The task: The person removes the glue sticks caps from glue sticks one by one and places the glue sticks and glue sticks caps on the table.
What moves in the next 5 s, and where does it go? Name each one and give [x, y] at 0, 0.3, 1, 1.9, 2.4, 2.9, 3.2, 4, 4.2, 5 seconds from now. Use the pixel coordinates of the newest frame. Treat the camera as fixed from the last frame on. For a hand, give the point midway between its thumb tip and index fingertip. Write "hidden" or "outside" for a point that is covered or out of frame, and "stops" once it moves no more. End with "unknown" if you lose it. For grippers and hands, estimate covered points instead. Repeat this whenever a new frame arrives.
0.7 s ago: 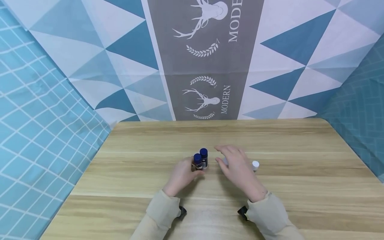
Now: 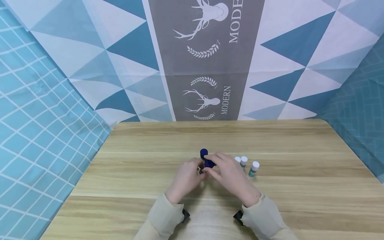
dark blue glue stick: [202, 169] [205, 163] [215, 148] [215, 148] [214, 148] [215, 147] [214, 147] [207, 142] [205, 142] [195, 137]
dark blue glue stick cap: [209, 163] [217, 157] [232, 149] [233, 147] [234, 147] [235, 147] [235, 146] [243, 142] [245, 142] [254, 137]
left hand: [203, 172] [205, 166] [216, 149] [216, 148] [215, 148] [214, 148] [213, 147] [205, 144] [203, 143] [193, 138]
right hand: [202, 164] [208, 159] [225, 149] [226, 149] [227, 148] [228, 148] [229, 148] [237, 143] [239, 141] [249, 135]

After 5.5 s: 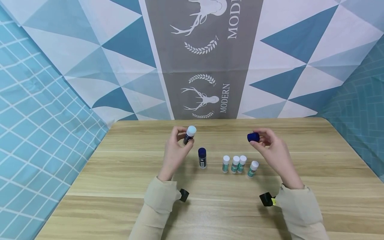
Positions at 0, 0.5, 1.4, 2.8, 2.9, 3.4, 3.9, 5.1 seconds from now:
dark blue glue stick: [189, 136] [188, 140] [192, 145] [192, 147] [193, 147] [193, 147] [191, 144] [191, 144]
dark blue glue stick cap: [253, 137] [256, 140] [251, 147] [254, 155] stops
left hand: [187, 136] [186, 141] [191, 147] [191, 150] [191, 150] [190, 149] [186, 159] [201, 160]
right hand: [251, 137] [253, 139] [250, 146] [252, 156] [252, 156] [252, 155] [255, 151] [206, 150]

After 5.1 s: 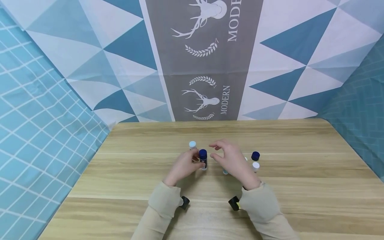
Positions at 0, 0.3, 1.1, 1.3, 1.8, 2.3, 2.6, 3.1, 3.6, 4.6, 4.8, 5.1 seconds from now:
dark blue glue stick: [203, 163] [204, 164] [203, 159] [204, 159] [210, 152] [212, 153] [212, 152] [211, 151] [209, 149] [191, 142] [188, 141] [184, 142]
dark blue glue stick cap: [203, 154] [203, 154] [209, 155] [213, 155] [224, 152] [227, 152] [227, 152] [229, 151] [235, 148] [258, 141] [261, 142] [264, 143]
left hand: [202, 161] [202, 163] [204, 161] [206, 161] [212, 154] [214, 154] [213, 154] [211, 152] [208, 150] [191, 141] [186, 141] [182, 143]
right hand: [207, 151] [203, 152] [206, 153] [211, 154] [223, 153] [221, 153] [222, 153] [225, 153] [231, 149] [253, 140] [257, 140] [260, 142]

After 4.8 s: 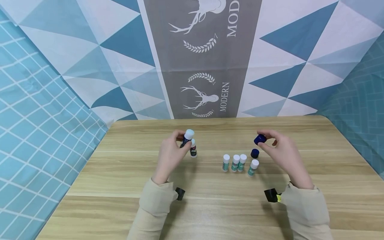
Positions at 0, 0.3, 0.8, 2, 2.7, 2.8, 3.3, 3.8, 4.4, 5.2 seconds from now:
dark blue glue stick: [187, 139] [183, 140] [182, 146] [183, 153] stops
dark blue glue stick cap: [260, 139] [264, 140] [266, 148] [264, 157] stops
left hand: [185, 139] [181, 141] [178, 146] [177, 153] [178, 148] [178, 146] [183, 141] [200, 145] [213, 157] [223, 167]
right hand: [257, 138] [260, 140] [262, 147] [262, 158] [261, 157] [262, 156] [260, 145] [236, 146] [222, 156] [220, 162]

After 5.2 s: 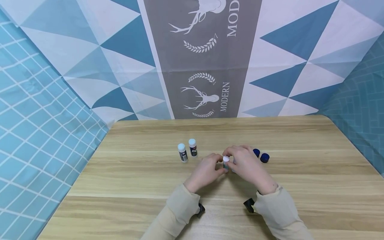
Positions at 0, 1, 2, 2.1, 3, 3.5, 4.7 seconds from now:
small green glue stick: [226, 167] [216, 159] [213, 156] [213, 156] [209, 150] [205, 150] [202, 157]
small white glue stick cap: [226, 159] [225, 156] [226, 153] [226, 153] [245, 143] [260, 141] [271, 157]
left hand: [224, 167] [219, 162] [216, 158] [215, 158] [209, 151] [204, 151] [198, 156]
right hand: [221, 162] [220, 159] [220, 156] [220, 155] [240, 145] [256, 142] [270, 158]

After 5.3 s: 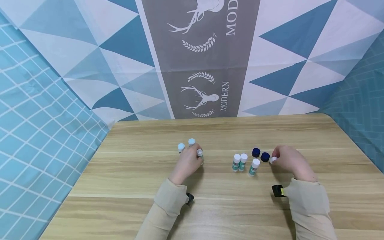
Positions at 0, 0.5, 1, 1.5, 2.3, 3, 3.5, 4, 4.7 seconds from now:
small green glue stick: [236, 166] [236, 166] [236, 166] [236, 166] [236, 166] [235, 167] [229, 161] [226, 164] [225, 164]
left hand: [197, 156] [199, 153] [201, 153] [208, 151] [231, 164] [233, 165] [230, 164] [228, 166] [225, 168]
right hand: [272, 162] [271, 164] [272, 164] [271, 152] [234, 160] [234, 163] [232, 161] [231, 164] [237, 164]

